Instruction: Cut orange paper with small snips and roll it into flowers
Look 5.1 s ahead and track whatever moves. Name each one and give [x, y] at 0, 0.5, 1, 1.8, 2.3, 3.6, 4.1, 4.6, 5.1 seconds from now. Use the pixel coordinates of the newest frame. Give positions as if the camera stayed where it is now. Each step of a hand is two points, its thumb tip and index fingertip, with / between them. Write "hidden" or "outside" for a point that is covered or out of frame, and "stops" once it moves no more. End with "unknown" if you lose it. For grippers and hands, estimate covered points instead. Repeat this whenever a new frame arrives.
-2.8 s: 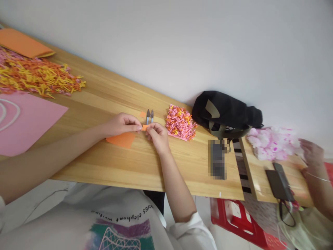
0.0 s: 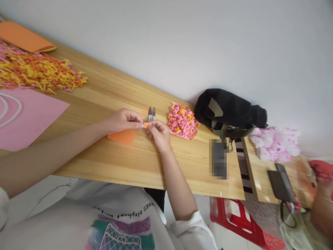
small crimped orange paper strip: [146, 125] [147, 124] [146, 124] [146, 123] [147, 122] [143, 122] [146, 125] [152, 148] [152, 148]
left hand: [145, 127]/[141, 127] [145, 126]/[144, 126] [144, 124]/[144, 126] [144, 125]/[144, 125] [145, 123]/[145, 124] [145, 126]/[140, 125] [147, 138]/[142, 133] [148, 155]/[148, 154] [149, 150]/[145, 154]
right hand: [147, 124]/[149, 127] [147, 123]/[149, 127] [148, 122]/[148, 127] [147, 122]/[148, 127] [148, 123]/[149, 124] [143, 126]/[142, 128] [144, 126]/[148, 130] [154, 147]/[155, 150] [153, 148]/[153, 155]

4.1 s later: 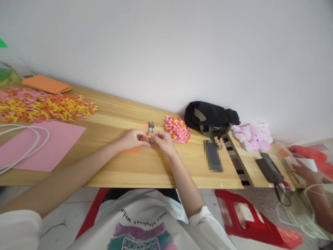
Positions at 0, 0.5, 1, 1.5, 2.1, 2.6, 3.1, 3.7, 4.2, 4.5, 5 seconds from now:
small crimped orange paper strip: [149, 135] [157, 153] [157, 153] [157, 155] stops
left hand: [152, 146]/[146, 143] [155, 159]/[154, 159] [155, 155]/[152, 159] [152, 159]/[153, 160] stops
right hand: [149, 136]/[152, 139] [158, 151]/[159, 155] [158, 152]/[158, 159] [158, 154]/[158, 161] stops

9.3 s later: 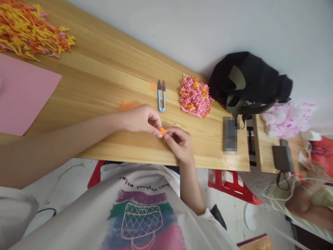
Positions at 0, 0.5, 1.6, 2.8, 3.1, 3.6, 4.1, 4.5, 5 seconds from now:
left hand: [161, 136]/[158, 133] [165, 142]/[159, 133] unknown

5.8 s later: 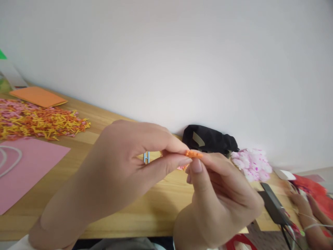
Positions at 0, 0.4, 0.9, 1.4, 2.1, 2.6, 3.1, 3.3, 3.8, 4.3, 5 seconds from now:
small crimped orange paper strip: [194, 154] [197, 159] [203, 166] [201, 169] [194, 168] [180, 179] [165, 159] [158, 138] hidden hidden hidden
left hand: [186, 149]/[188, 167] [192, 153]/[192, 171] [190, 150]/[192, 175] [195, 160]/[192, 174] [192, 147]/[179, 167] [198, 163]/[182, 174] [200, 163]/[178, 152] [194, 148]/[174, 136] [86, 108]/[81, 112] [107, 153]/[108, 147] [119, 180]/[121, 165]
right hand: [193, 159]/[194, 153] [198, 163]/[199, 154] [201, 167]/[200, 160] [202, 173]/[202, 159] [217, 187]/[203, 166] [200, 233]/[170, 170] [199, 189]/[135, 150] [193, 163]/[147, 132] [221, 152]/[185, 124] [152, 168]/[149, 169] [119, 173]/[125, 164]

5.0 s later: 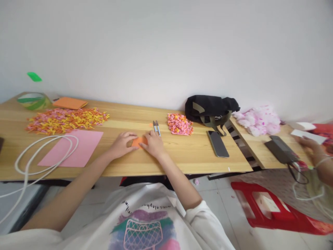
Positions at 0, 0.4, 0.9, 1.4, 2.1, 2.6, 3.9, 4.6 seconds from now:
small flat orange paper rectangle: [138, 141] [139, 140] [138, 142] [145, 138] [148, 132] [148, 133] [148, 125] [146, 118]
left hand: [141, 146]/[139, 139] [139, 146]/[139, 139] [140, 146]/[139, 140] [147, 134]/[145, 140] [148, 133]/[145, 135] [148, 134]/[146, 135] [147, 124]/[144, 130] [145, 120]/[144, 125]
right hand: [140, 143]/[143, 138] [139, 141]/[142, 140] [141, 141]/[142, 141] [145, 138]/[144, 136] [157, 135]/[155, 132] [159, 134]/[156, 133] [154, 124]/[156, 129] [157, 121]/[152, 130]

